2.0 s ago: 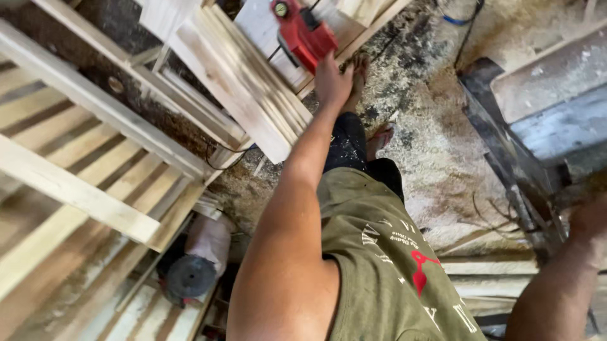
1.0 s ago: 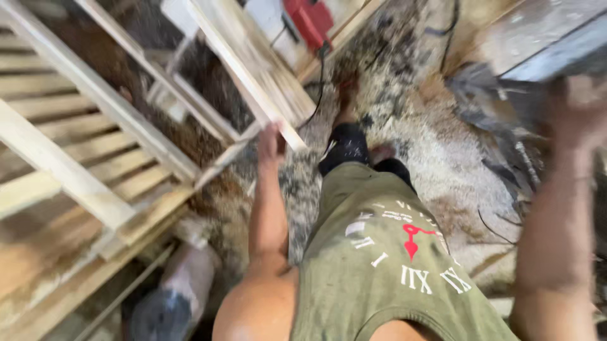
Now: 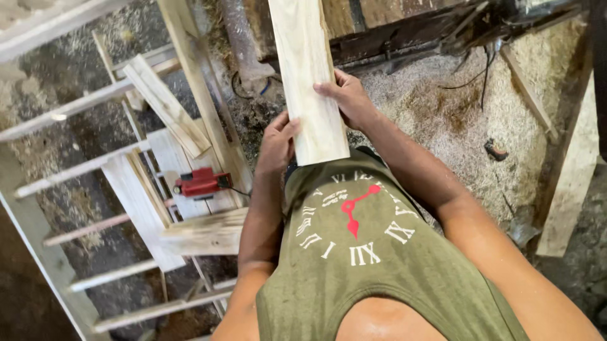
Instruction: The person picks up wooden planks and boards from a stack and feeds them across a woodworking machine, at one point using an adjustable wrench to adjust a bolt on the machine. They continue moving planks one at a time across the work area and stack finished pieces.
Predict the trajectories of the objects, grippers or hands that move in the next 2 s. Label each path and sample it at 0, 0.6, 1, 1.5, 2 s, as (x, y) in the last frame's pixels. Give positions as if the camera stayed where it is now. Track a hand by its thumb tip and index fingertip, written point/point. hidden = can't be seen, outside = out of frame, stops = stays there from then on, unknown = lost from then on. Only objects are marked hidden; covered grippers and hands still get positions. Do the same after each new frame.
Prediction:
pale wooden plank with a knot near its end: (305, 76) (251, 75) (231, 98) (279, 20) (352, 14)
left hand: (298, 120)/(302, 106) (232, 110)/(251, 105) (203, 117)/(237, 121) (227, 24)/(237, 30) outside
right hand: (316, 86)/(313, 75) (277, 82)/(280, 39) (291, 74)/(274, 20) (324, 51)/(342, 42) (397, 75)/(401, 81)

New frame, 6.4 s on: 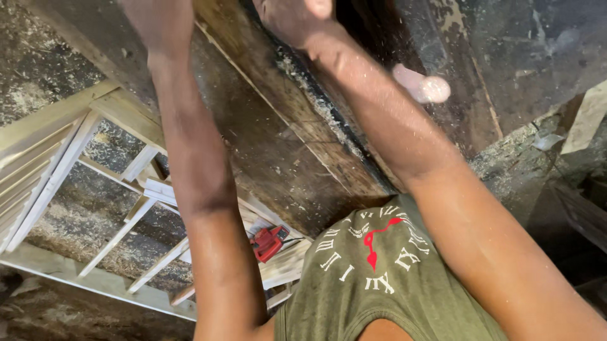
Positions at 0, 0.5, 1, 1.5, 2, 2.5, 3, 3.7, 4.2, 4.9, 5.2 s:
pale wooden plank with a knot near its end: hidden hidden hidden (292, 146) (285, 188) (237, 221) (202, 207) stops
pale wooden plank with a dark central knot: hidden hidden hidden (290, 256) (290, 256) (290, 256) (290, 256) (291, 255) (263, 262) (336, 181) (362, 175)

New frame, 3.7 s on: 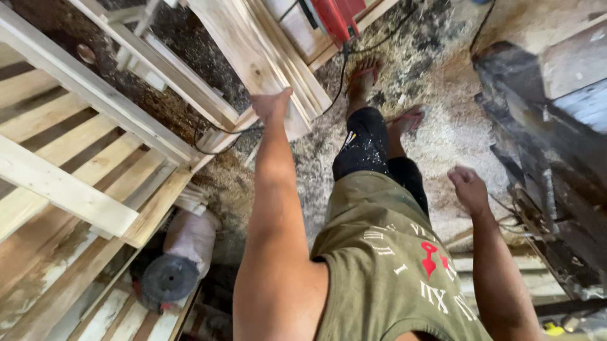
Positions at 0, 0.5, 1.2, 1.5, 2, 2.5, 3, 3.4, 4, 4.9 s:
pale wooden plank with a dark central knot: (242, 57) (356, 37) outside outside outside outside outside (605, 229) (602, 235) outside
left hand: (290, 88)/(249, 99) (369, 114)/(379, 92) (590, 223)/(591, 209) outside outside outside outside outside outside unknown
right hand: (449, 169)/(454, 165) (450, 158)/(453, 148) (528, 271)/(534, 253) (524, 275)/(521, 253) (576, 288)/(581, 275) outside (572, 280)/(554, 265) (548, 272)/(532, 262) (546, 267)/(538, 259) (598, 252)/outside

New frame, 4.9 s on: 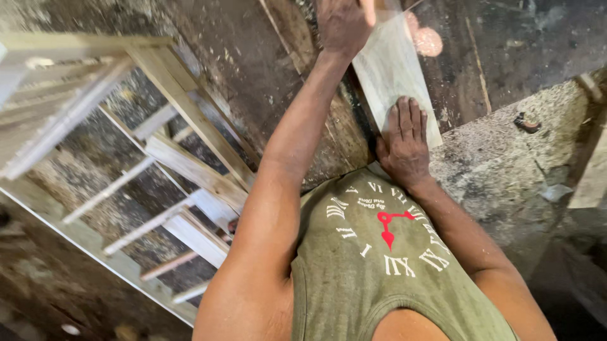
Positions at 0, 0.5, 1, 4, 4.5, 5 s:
pale wooden plank with a dark central knot: (394, 71) (412, 71) (418, 56) hidden (296, 106) (291, 164)
right hand: (381, 136)/(395, 106) (396, 132)/(415, 90) (402, 120)/(421, 85) unknown

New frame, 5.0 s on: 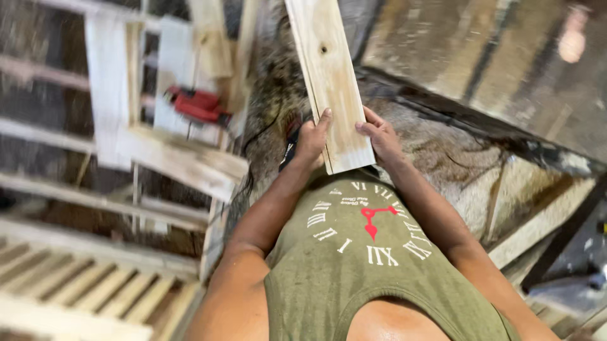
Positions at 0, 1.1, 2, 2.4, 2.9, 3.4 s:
pale wooden plank with a dark central knot: (329, 81) hidden hidden (209, 18) stops
pale wooden plank with brown streaks: (180, 166) (180, 166) (162, 134) (295, 99) (395, 114) (438, 102)
left hand: (327, 110)/(333, 115) (192, 116)/(176, 135) (183, 175)/(199, 158) (277, 128)/(312, 128) (375, 121)/(387, 138) (404, 131)/(398, 132)

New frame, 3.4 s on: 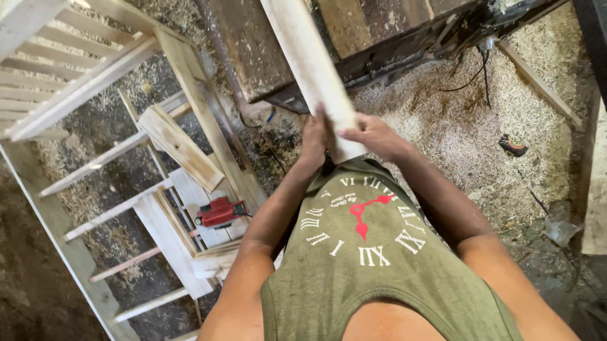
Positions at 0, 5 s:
left hand: (321, 108)/(329, 111) outside

